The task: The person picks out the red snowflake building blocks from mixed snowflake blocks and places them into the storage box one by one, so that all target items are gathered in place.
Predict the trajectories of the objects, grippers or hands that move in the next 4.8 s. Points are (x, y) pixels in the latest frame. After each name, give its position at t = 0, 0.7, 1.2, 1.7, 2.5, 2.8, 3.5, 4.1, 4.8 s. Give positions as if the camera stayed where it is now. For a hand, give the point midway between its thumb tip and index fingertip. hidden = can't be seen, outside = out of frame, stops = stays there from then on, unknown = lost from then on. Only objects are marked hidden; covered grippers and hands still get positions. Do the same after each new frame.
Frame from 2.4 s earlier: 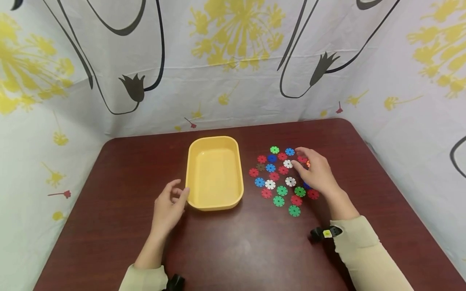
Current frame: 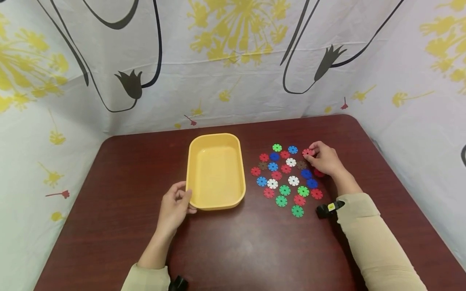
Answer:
red snowflake block: (308, 153) (306, 151) (298, 147) (284, 148) (268, 148) (258, 146) (237, 145) (224, 146) (213, 153)
right hand: (312, 154) (308, 152) (300, 147) (285, 150) (270, 150) (260, 148) (238, 147) (224, 148) (214, 155)

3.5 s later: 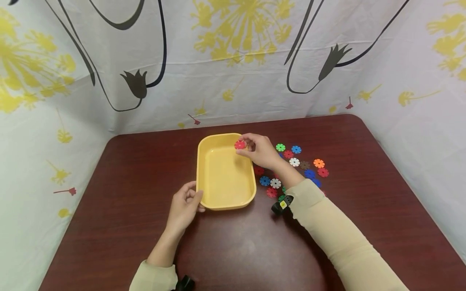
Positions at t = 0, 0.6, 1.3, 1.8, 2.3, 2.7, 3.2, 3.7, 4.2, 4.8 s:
red snowflake block: (240, 145) (227, 145) (216, 152) (212, 158) stops
right hand: (242, 147) (228, 147) (217, 155) (218, 156) (218, 150) (228, 147) (243, 147) (258, 148) (271, 147) (271, 149)

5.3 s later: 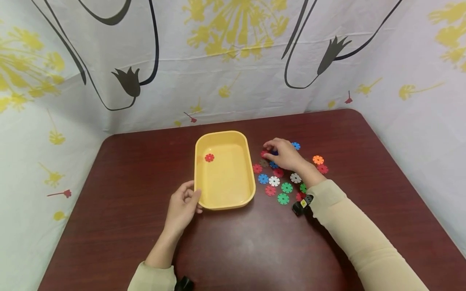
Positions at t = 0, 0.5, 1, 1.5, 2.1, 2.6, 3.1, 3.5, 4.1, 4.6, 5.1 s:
red snowflake block: (264, 154) (265, 152) (266, 152) (266, 153) (266, 151) (265, 150) (260, 141) (253, 139) (242, 143) (233, 147) (223, 149)
right hand: (267, 152) (267, 153) (269, 152) (269, 154) (268, 153) (267, 151) (263, 142) (256, 141) (245, 145) (235, 148) (225, 152)

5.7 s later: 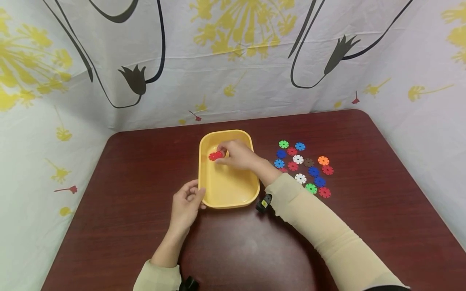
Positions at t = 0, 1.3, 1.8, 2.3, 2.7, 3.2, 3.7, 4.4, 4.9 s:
red snowflake block: (219, 155) (214, 164) stops
right hand: (221, 158) (226, 150) (241, 143) (256, 143) (264, 149) (263, 164) (263, 169) stops

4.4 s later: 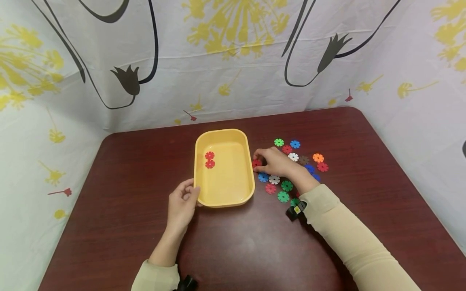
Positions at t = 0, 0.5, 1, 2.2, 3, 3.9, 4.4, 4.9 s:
red snowflake block: (256, 163) (256, 162) (259, 154) (244, 144) (227, 150) (212, 164) (212, 173) (211, 173)
right hand: (257, 166) (257, 166) (259, 156) (245, 146) (228, 152) (214, 168) (217, 176) (212, 170)

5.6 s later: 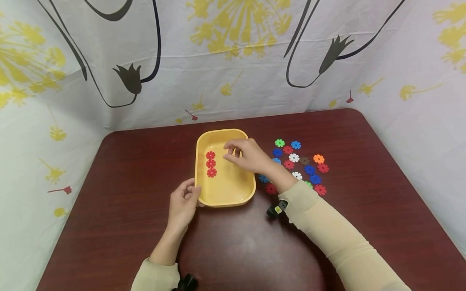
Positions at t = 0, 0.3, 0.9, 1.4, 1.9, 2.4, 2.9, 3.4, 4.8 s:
right hand: (228, 154) (234, 153) (249, 150) (263, 151) (272, 153) (281, 153) (292, 154) (301, 154) (324, 159)

